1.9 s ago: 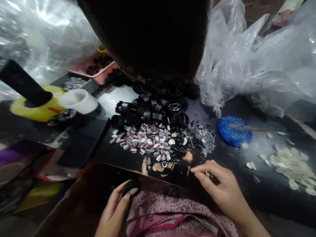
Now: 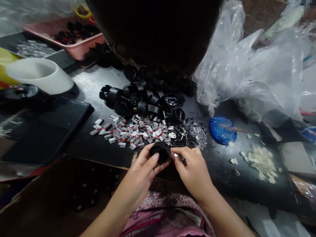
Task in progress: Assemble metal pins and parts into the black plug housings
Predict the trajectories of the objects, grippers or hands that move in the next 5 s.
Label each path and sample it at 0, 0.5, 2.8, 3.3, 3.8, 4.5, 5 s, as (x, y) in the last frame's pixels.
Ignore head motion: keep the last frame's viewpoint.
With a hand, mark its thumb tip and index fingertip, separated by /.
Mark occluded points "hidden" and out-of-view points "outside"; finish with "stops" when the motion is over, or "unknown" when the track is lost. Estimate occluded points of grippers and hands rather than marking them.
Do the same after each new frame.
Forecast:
black round plug housing: (159, 153) (164, 144) hidden (187, 157) (185, 165) (165, 163) (165, 158)
small screwdriver: (179, 157) (187, 138) (245, 142) (223, 154) (219, 168) (189, 155) (193, 156)
grey and red switch piece: hidden hidden (230, 135) (204, 152) (203, 163) hidden hidden
left hand: (158, 149)/(160, 144) (167, 144)/(168, 139) unknown
right hand: (174, 156)/(169, 153) (187, 139)/(187, 138) (233, 136)/(232, 138) (210, 152)/(210, 155) (202, 167)/(198, 162) (185, 152)/(185, 153) (186, 155)/(185, 153)

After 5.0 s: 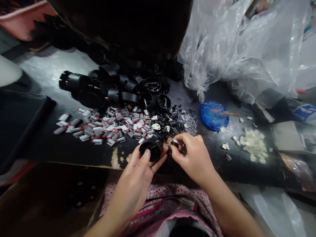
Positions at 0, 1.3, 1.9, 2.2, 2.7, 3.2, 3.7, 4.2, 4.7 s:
black round plug housing: (151, 151) (163, 153) (165, 159) (165, 158) (164, 158) (169, 158) (170, 149) (171, 146) (176, 150)
small screwdriver: (180, 146) (193, 156) (193, 164) (188, 164) (184, 162) (199, 140) (194, 153) (197, 157) (185, 160)
left hand: (150, 147)/(156, 142) (160, 149)/(164, 143) (163, 153)/(167, 147) (165, 152)/(168, 146) (161, 155)/(166, 149) (167, 156)/(165, 146) (171, 146)/(174, 142) (169, 150)/(169, 140) (178, 156)/(177, 147)
right hand: (172, 146)/(172, 143) (181, 154)/(178, 150) (179, 160)/(177, 159) (181, 161)/(176, 160) (184, 166)/(177, 164) (195, 138)/(194, 140) (185, 152)/(185, 155) (185, 154)/(185, 157) (183, 154)/(179, 159)

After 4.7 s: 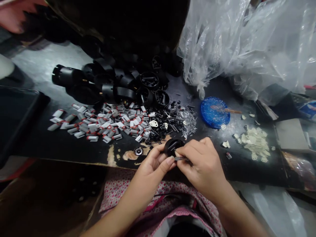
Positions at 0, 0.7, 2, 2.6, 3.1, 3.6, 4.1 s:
black round plug housing: (174, 148) (145, 132) (167, 143) (162, 149) hidden hidden hidden
black round plug housing: (84, 94) (84, 94) (84, 94) (84, 94) (84, 94) (85, 108) (111, 149)
small screwdriver: (182, 159) (171, 125) (177, 156) (174, 165) (165, 151) (167, 155) (151, 133)
white plastic insert plate: (166, 125) (166, 120) (170, 147) (164, 153) hidden hidden hidden
left hand: (175, 155)/(175, 145) (141, 136)/(146, 128) (163, 148)/(166, 142) (163, 149)/(162, 148) (53, 167)/(58, 148) (94, 119)/(77, 94) (112, 146)/(115, 135)
right hand: (181, 153)/(176, 158) (169, 124)/(169, 123) (175, 151)/(171, 153) (168, 159)/(163, 161) (157, 155)/(147, 150) (149, 158)/(145, 150) (146, 138)/(143, 133)

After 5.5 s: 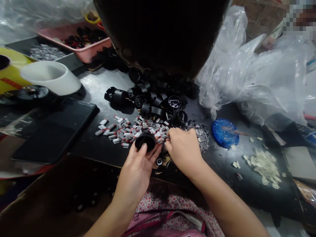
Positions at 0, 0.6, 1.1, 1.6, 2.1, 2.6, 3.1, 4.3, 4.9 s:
black round plug housing: (145, 143) (158, 149) (168, 156) (179, 149) (178, 151) (195, 156) (191, 162) (174, 156) (182, 171)
small screwdriver: (168, 140) (185, 152) (198, 156) (243, 143) (237, 139) (231, 148) (221, 164) (199, 162) (208, 169)
grey and red switch piece: hidden (171, 150) (184, 153) (234, 139) (230, 136) (214, 151) (204, 158) hidden hidden
left hand: (147, 142)/(148, 136) (159, 148)/(160, 143) (170, 155)/(168, 146) (183, 149)/(179, 141) (180, 151)/(177, 144) (195, 154)/(199, 152) (189, 161)/(191, 153) (174, 153)/(177, 150) (182, 166)/(185, 163)
right hand: (168, 138)/(168, 138) (176, 150)/(174, 150) (184, 154)/(184, 154) (237, 139)/(236, 139) (232, 136)/(231, 136) (219, 150)/(218, 153) (207, 159)/(206, 158) (190, 161)/(189, 159) (192, 171)/(196, 171)

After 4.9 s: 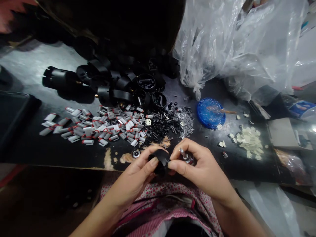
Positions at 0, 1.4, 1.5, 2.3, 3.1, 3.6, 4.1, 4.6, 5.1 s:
black round plug housing: (160, 162) (140, 151) (138, 151) (163, 147) (170, 150) (174, 151) (174, 150) (171, 148) (170, 147)
small screwdriver: (187, 157) (167, 143) (165, 144) (180, 154) (235, 153) (231, 147) (234, 148) (216, 158) (185, 164)
white plastic insert plate: (222, 144) (222, 144) (222, 144) (222, 144) (224, 143) (222, 142) (223, 144) (202, 153) (176, 157)
right hand: (168, 162)/(173, 161) (168, 146)/(167, 145) (166, 145)/(166, 145) (171, 151)/(169, 154) (224, 150)/(221, 146) (227, 147)/(221, 138) (229, 147)/(225, 142) (205, 156)/(207, 154) (181, 161)/(177, 161)

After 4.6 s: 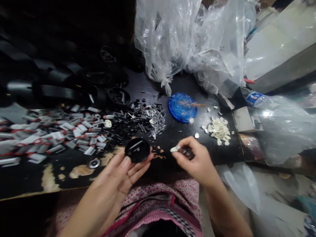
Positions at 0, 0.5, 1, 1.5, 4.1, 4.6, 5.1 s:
black round plug housing: (137, 150) (135, 149) (136, 156) (119, 186) hidden hidden hidden
black round plug housing: hidden hidden hidden hidden outside outside (12, 93)
small screwdriver: (187, 153) (152, 165) (146, 168) (187, 156) hidden hidden hidden
white plastic insert plate: (174, 149) (137, 160) (132, 159) (121, 192) hidden hidden hidden
left hand: (132, 153)/(137, 145) (128, 154)/(132, 147) (136, 162)/(135, 155) (119, 185)/(121, 174) outside unknown
right hand: (176, 152)/(178, 150) (147, 163)/(142, 164) (146, 162)/(140, 165) (177, 154)/(173, 143) unknown

